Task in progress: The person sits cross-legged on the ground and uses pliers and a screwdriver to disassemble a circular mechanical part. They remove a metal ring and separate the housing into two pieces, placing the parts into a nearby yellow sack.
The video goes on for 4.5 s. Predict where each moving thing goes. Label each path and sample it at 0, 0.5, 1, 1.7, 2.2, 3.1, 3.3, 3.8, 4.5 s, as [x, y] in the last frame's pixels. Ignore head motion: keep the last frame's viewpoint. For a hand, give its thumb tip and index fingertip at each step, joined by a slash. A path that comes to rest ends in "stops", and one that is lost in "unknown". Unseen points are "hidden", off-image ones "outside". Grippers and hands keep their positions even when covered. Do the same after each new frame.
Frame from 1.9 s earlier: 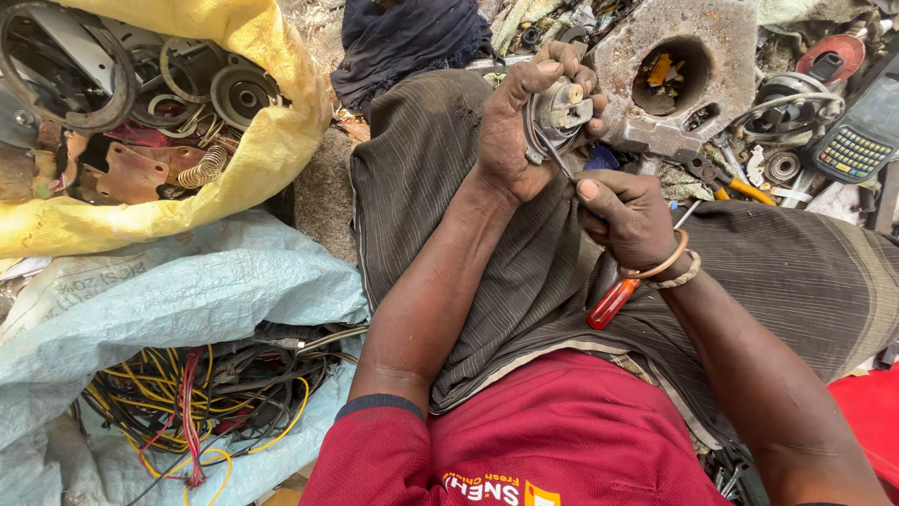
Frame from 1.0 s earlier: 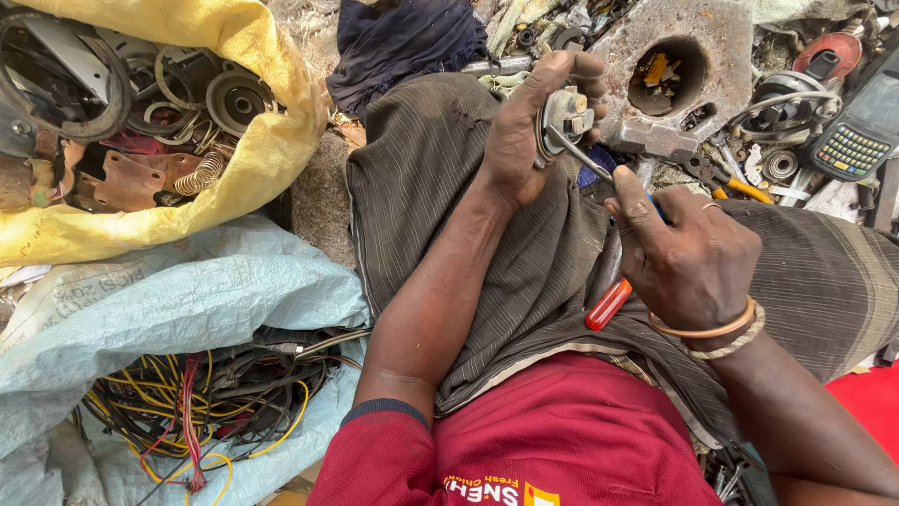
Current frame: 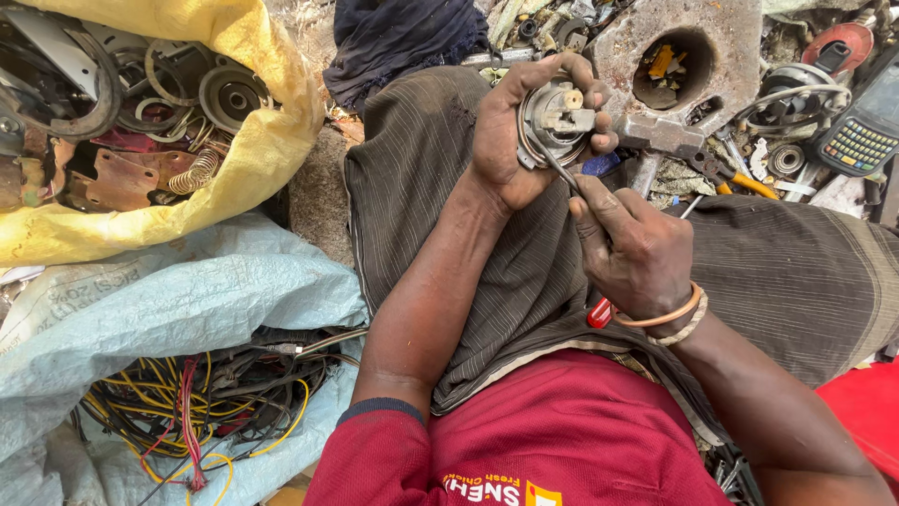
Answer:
blue-handled screwdriver: [573, 184] [567, 180] [633, 153] [428, 10] [765, 182] hidden hidden hidden hidden
round metal housing: [556, 121] [552, 116] [585, 124] [573, 112] [563, 102] [703, 73] [674, 74] [667, 90] [669, 106]
thin metal ring: [532, 128] [530, 126] hidden hidden [135, 105] stops
black round insert: hidden hidden hidden hidden hidden [699, 69] [661, 69] [656, 86] [651, 105]
left hand: [546, 64]/[580, 82] [531, 60]/[567, 69] [584, 63]/[616, 71] [518, 49]/[562, 22] [494, 38]/[616, 9] [454, 46]/outside [613, 115]/[625, 27] [635, 120]/[644, 70] [633, 139]/[650, 91]
right hand: [575, 210]/[579, 175] [573, 203]/[565, 193] [602, 142]/[628, 144] [346, 43]/[379, 3] [752, 172]/[791, 156] [751, 107]/[703, 68] [703, 96]/[663, 61] [686, 123]/[684, 64] [656, 152]/[699, 76]

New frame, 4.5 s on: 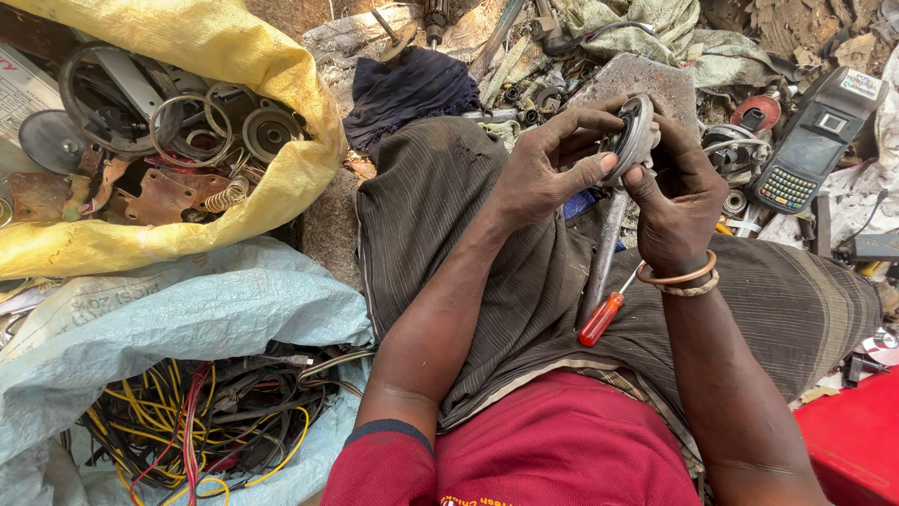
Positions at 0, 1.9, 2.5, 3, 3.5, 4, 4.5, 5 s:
black round insert: [621, 138] [537, 37] hidden hidden hidden hidden hidden hidden
metal cap with hinged ring: [732, 152] [732, 152] [732, 152] [732, 152] [714, 156] [789, 123] [605, 168] [619, 168]
left hand: [610, 163]/[619, 128] [503, 62]/[516, 68] [215, 171]/[244, 156] [424, 128]/[438, 143] [552, 106]/[550, 112] [596, 113]/[597, 124] [562, 109]/[621, 125] [591, 137]/[604, 120]
right hand: [629, 173]/[656, 117] outside [657, 270]/[634, 257] [611, 296]/[601, 274] [730, 158]/[741, 138] [830, 131]/[832, 127] [659, 170]/[650, 151] [643, 189]/[666, 132]

